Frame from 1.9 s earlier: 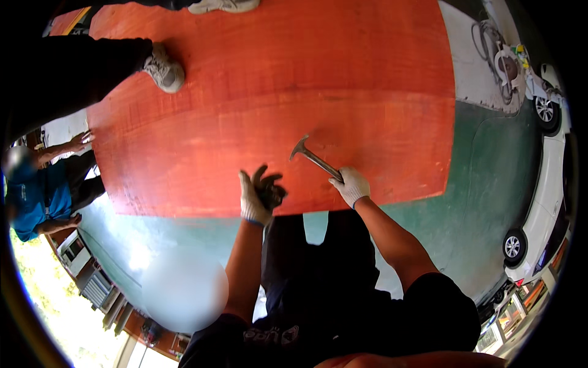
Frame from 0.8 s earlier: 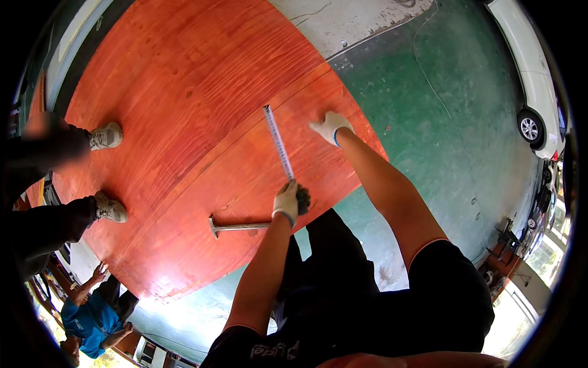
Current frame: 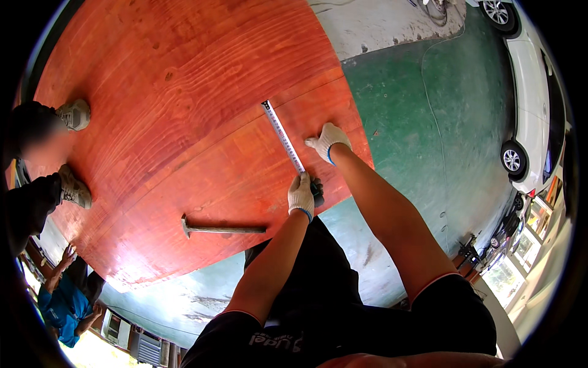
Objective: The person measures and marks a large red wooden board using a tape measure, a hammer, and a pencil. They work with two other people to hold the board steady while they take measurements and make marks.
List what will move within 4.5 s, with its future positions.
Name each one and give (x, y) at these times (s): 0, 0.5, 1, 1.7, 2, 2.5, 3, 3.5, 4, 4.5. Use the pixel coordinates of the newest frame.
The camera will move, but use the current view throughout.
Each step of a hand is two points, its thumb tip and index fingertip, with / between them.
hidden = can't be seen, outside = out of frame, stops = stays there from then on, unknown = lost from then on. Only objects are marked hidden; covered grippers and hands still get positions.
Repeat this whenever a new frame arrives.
metal claw hammer: (219, 229) (219, 229) (219, 229) (219, 219) (224, 211) stops
black tape measure: (315, 191) (314, 191) (312, 203) (140, 287) (128, 284) (125, 279) (123, 280) (123, 282) (167, 294) hidden
left hand: (304, 172)/(311, 178) (304, 175)/(311, 181) (309, 187)/(317, 196) (139, 272)/(146, 275) (127, 268)/(132, 272) (125, 264)/(130, 267) (125, 265)/(129, 268) (125, 268)/(128, 268) (164, 278)/(166, 272) (190, 244)/(174, 234)
right hand: (309, 141)/(325, 135) (309, 143)/(325, 140) (312, 143)/(323, 140) (206, 198)/(214, 195) (132, 231)/(141, 220) (134, 232)/(142, 223) (134, 232)/(143, 223) (132, 233)/(141, 228) (153, 251)/(161, 240) (358, 285)/(357, 288)

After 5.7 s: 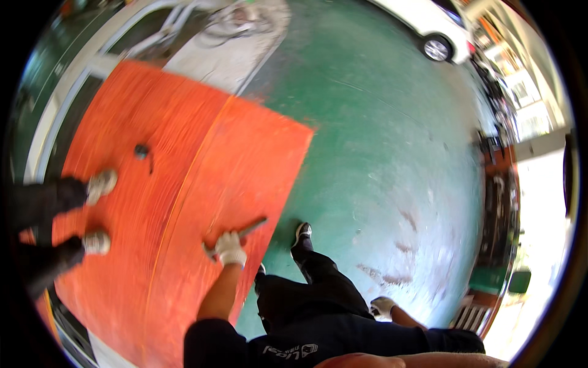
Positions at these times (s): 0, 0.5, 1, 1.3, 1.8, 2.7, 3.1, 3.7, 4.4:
metal claw hammer: (235, 236) (195, 212) (169, 131) (169, 118) stops
circular saw: (243, 17) (243, 17) (243, 17) (243, 17) (243, 17) (235, 12) (235, 26) (232, 25) (250, 23)
gray power cord with plug: (216, 32) (216, 32) (216, 32) (216, 32) (216, 32) (216, 32) (216, 32) (216, 32) (232, 27)
left hand: (241, 244)/(234, 236) (192, 220)/(188, 217) (166, 137)/(164, 136) (200, 133)/(188, 128) (269, 218)/(266, 226) (248, 6)/(247, 12) (245, 7)/(233, 14) (233, 14)/(221, 18) (259, 12)/(243, 17)
right hand: (366, 309)/(368, 307) (375, 220)/(373, 224) (399, 179)/(400, 184) (392, 144)/(394, 149) (353, 102)/(357, 106) (331, 37)/(331, 41) (317, 23)/(319, 27) (302, 11)/(303, 14) (227, 18)/(224, 20)

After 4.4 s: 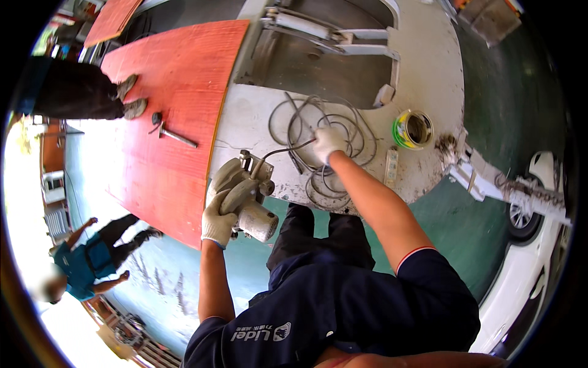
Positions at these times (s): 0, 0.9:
circular saw: (244, 198) (230, 159)
left hand: (232, 216)/(231, 192) (227, 151)/(220, 145)
right hand: (316, 140)/(316, 136) (420, 159)/(417, 148)

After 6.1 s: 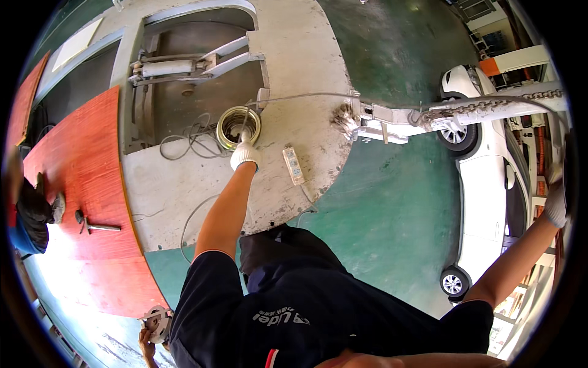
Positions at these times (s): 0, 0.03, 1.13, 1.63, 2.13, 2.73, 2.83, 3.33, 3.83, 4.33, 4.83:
gray power cord with plug: (276, 99) (277, 98) (284, 134) (239, 117) (202, 116) (206, 133) (206, 132) (200, 134) (198, 139) (200, 136) (202, 126)
green and yellow tin can: (239, 128) (238, 128) (289, 75) (305, 72) stops
left hand: (257, 149)/(242, 134) (254, 150)/(242, 137) (286, 88)/(282, 88) (228, 105)/(228, 97) (60, 144)/(62, 142) (193, 219)/(194, 222) (207, 224)/(207, 225) (225, 239)/(227, 240) (241, 265)/(241, 266) (275, 293)/(277, 292) (218, 236)/(217, 229)

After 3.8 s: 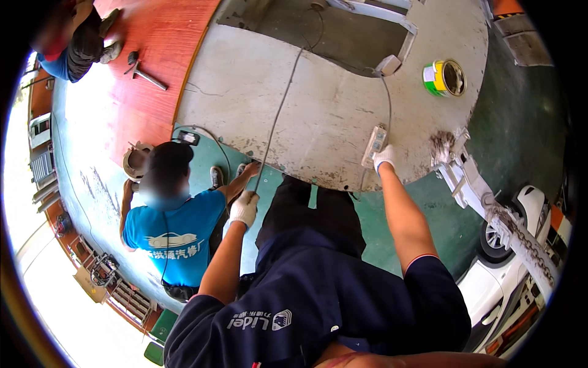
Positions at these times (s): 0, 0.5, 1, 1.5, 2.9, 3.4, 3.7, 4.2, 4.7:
gray power cord with plug: (301, 53) (310, 54) (316, 45) (329, 75) (299, 113) (306, 107) stops
black marker pen: hidden hidden (332, 114) (332, 114) (332, 114) (326, 113) (330, 118) (350, 144) (347, 156)
left hand: (258, 196)/(256, 196) (268, 246)/(269, 245) (259, 158)/(263, 150) (311, 148)/(312, 149) (263, 253)/(260, 252) (277, 265)/(277, 262) (284, 300)/(287, 299) (282, 291)/(284, 289) (284, 295)/(284, 293)
right hand: (372, 152)/(381, 148) (322, 111)/(318, 121) (298, 141)/(290, 146) (329, 118)/(343, 104) (368, 111)/(376, 108) (338, 113)/(341, 105) (333, 118)/(336, 115) (346, 144)/(349, 141) (321, 196)/(325, 188)

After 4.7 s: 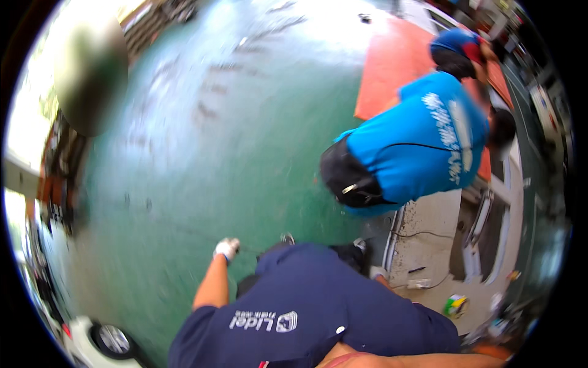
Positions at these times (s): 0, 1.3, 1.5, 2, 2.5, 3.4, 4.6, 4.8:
left hand: (236, 248)/(238, 247) (205, 138)/(205, 142) (218, 108)/(217, 110) (255, 64)/(255, 65) (268, 60)/(270, 61) (354, 30)/(353, 31) (359, 32)/(356, 35) (360, 34)/(356, 36)
right hand: (372, 263)/(374, 264) (295, 192)/(296, 201) (295, 172)/(294, 179) (285, 151)/(282, 154) (353, 100)/(350, 101) (329, 87)/(327, 88) (349, 86)/(348, 87) (352, 72)/(350, 74)

